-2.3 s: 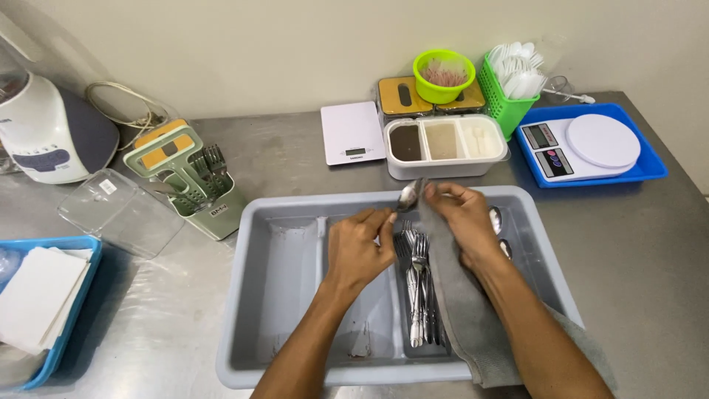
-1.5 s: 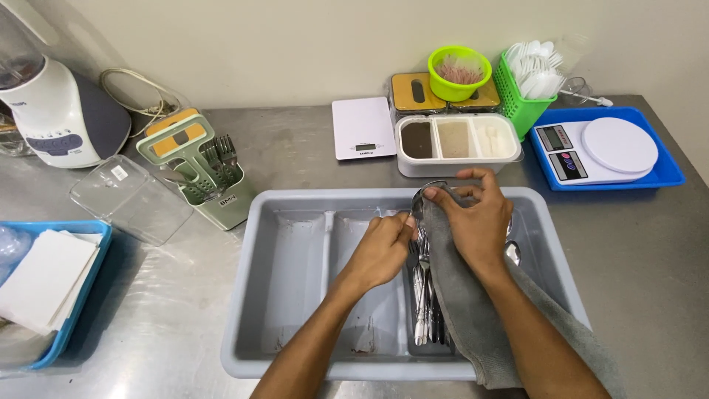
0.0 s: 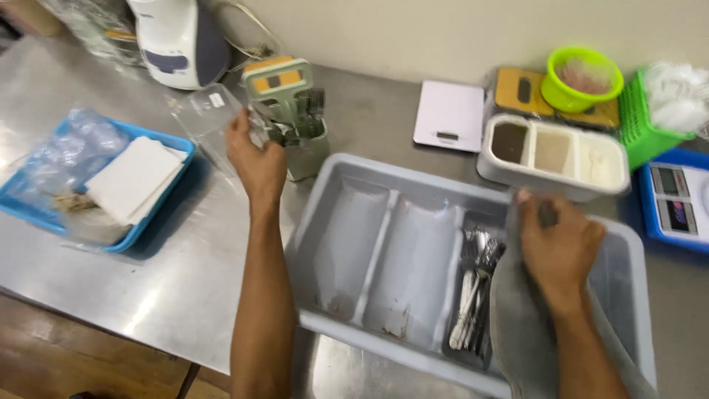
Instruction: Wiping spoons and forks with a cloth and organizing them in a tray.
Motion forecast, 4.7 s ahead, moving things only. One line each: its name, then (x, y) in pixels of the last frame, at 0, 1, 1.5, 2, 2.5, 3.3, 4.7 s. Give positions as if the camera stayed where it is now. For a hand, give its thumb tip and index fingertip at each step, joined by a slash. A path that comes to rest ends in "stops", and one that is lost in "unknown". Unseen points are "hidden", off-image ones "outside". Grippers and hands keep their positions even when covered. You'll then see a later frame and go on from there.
gray cloth: (526, 321) (603, 307) (585, 305) (561, 330) (537, 324) (538, 320) (538, 315)
metal spoon: (266, 131) (291, 146) stops
metal spoon: hidden hidden hidden (546, 207) (455, 191) (463, 204) (460, 205)
left hand: (263, 150)/(250, 106) (557, 281)/(552, 255) (565, 264)/(562, 257) (542, 173)/(537, 166) (500, 193)/(479, 182) (482, 203)/(495, 197) (505, 201)/(497, 178)
right hand: (525, 194)/(537, 203) outside (695, 202)/(663, 209) (619, 184)/(603, 192) (520, 207)/(531, 195) (498, 232)/(509, 213) (509, 221)/(510, 200)

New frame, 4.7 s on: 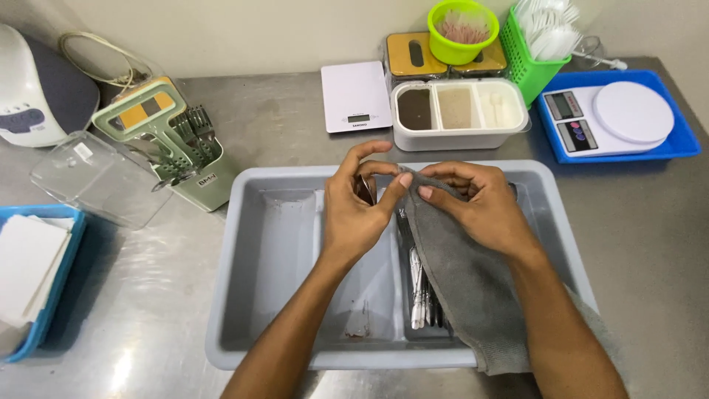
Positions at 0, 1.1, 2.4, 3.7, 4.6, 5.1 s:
gray cloth: (468, 277) (479, 276) (475, 286) (479, 284) (476, 289) (476, 289)
metal spoon: (364, 192) (376, 180) (401, 180) (420, 173) (417, 173) (408, 168)
left hand: (406, 175)/(391, 154) (387, 192)/(380, 130) (398, 184)/(409, 182) (411, 187)/(421, 176) (409, 189)/(419, 175) (402, 188)/(411, 179)
right hand: (420, 191)/(416, 169) (439, 176)/(434, 160) (414, 191)/(424, 189) (447, 154)/(442, 192) (415, 161)/(426, 203) (419, 160)/(427, 191)

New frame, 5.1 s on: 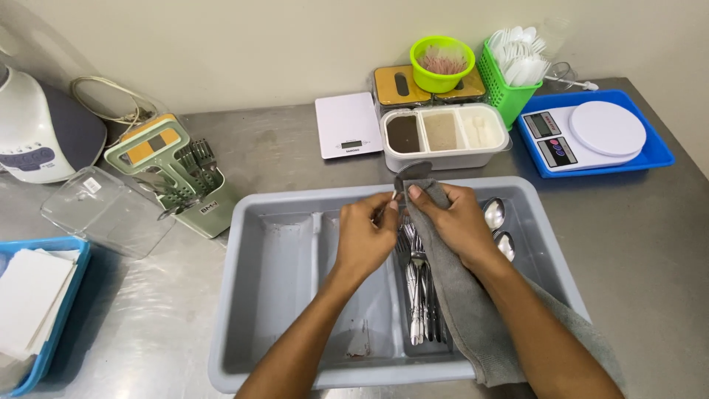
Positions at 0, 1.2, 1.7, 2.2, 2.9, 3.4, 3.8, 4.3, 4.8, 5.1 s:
gray cloth: (468, 299) (464, 299) (464, 296) (469, 299) (463, 302) (472, 314) (480, 322) (474, 318) stops
metal spoon: (398, 188) (378, 185) (407, 188) (406, 192) (403, 188) (391, 192) (393, 195) (400, 195) (397, 198) (413, 209)
left hand: (392, 207)/(401, 199) (389, 200)/(388, 186) (396, 208)/(407, 207) (395, 201)/(404, 194) (398, 209)/(405, 199) (386, 210)/(402, 219) (388, 209)/(395, 202) (394, 218)/(400, 205) (392, 217)/(400, 205) (405, 229)/(414, 216)
right hand: (407, 181)/(416, 209) (400, 204)/(407, 186) (412, 193)/(419, 184) (409, 197)/(405, 202) (409, 193)/(436, 185) (403, 219)/(395, 191) (419, 210)/(397, 198) (409, 197)/(405, 189) (400, 202)/(395, 198) (428, 181)/(422, 177)

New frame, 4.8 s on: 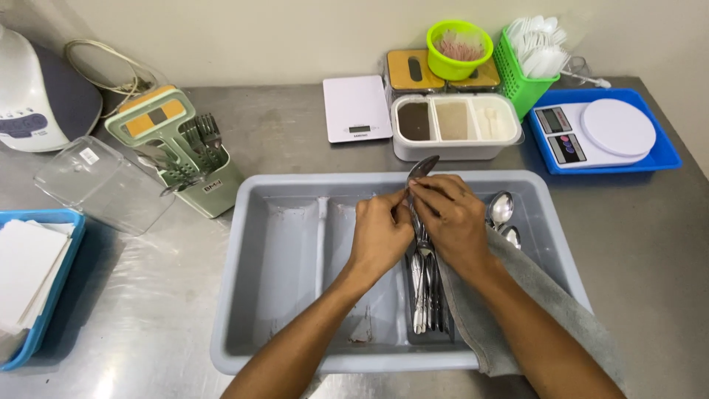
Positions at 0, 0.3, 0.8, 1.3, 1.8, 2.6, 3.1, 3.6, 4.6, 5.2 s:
metal spoon: (410, 186) (426, 198) (420, 188) (414, 187) (413, 184) (416, 192) (411, 191) stops
left hand: (404, 206)/(411, 194) (416, 218)/(424, 206) (410, 212)/(415, 199) (407, 213)/(410, 198) (406, 209)/(409, 198) (404, 217)/(409, 206) (405, 214)/(410, 202) (402, 213)/(407, 200) (403, 210)/(409, 202) (404, 211)/(412, 204)
right hand: (412, 191)/(409, 186) (444, 171)/(438, 166) (432, 183)/(428, 181) (422, 183)/(417, 180) (439, 173)/(433, 171) (428, 186)/(424, 181) (435, 175)/(429, 168) (415, 196)/(409, 192) (421, 186)/(413, 183) (417, 196)/(411, 191)

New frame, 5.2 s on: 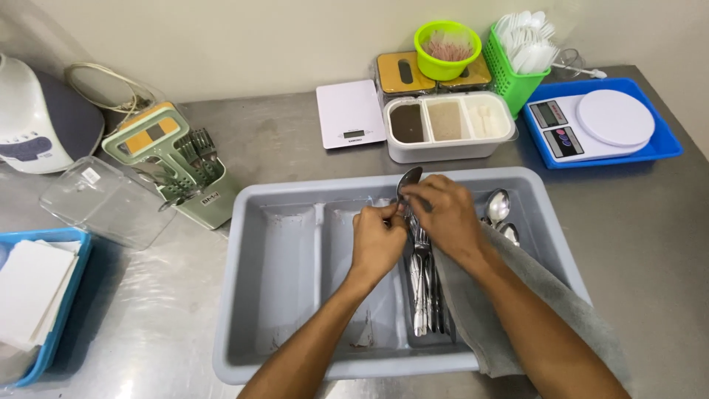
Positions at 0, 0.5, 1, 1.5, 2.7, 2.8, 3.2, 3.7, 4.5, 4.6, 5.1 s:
gray cloth: (476, 305) (488, 307) (481, 306) (481, 310) (481, 314) (481, 315) (481, 313) (480, 313) (494, 305) (492, 307) (480, 310)
left hand: (397, 213)/(406, 206) (393, 203)/(401, 196) (386, 192)/(393, 183) (375, 201)/(388, 187) (387, 193)/(392, 184) (386, 194)/(390, 186) (386, 196)/(393, 185) (383, 202)/(398, 192) (384, 201)/(401, 190) (386, 200)/(402, 190) (387, 198)/(394, 189)
right hand: (410, 198)/(402, 193) (446, 160)/(441, 155) (430, 174)/(423, 168) (413, 188)/(399, 186) (418, 189)/(402, 192) (421, 186)/(404, 187) (425, 186)/(408, 181) (421, 190)/(404, 192) (440, 167)/(435, 161) (440, 168)/(432, 164) (427, 182)/(410, 184)

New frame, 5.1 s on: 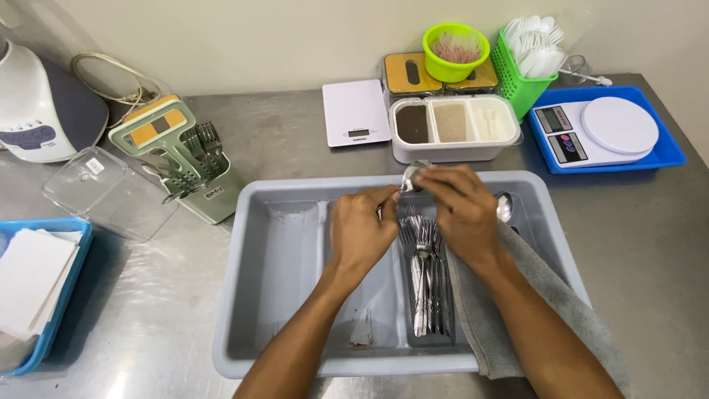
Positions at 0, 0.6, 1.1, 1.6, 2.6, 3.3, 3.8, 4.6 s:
metal spoon: (402, 188) (394, 186) (398, 179) (409, 189) (414, 197) (404, 188) (409, 190) (399, 178)
left hand: (391, 196)/(398, 188) (386, 195)/(390, 189) (391, 193)/(404, 193) (407, 203)/(421, 205) (410, 213)/(421, 216) (398, 206)/(410, 206) (404, 210)/(415, 217) (395, 194)/(410, 203)
right hand: (432, 181)/(415, 183) (434, 187)/(416, 187) (457, 163)/(448, 157) (433, 171)/(424, 168) (430, 177)/(424, 170) (411, 186)/(406, 180) (415, 192)/(407, 189) (443, 174)/(436, 174)

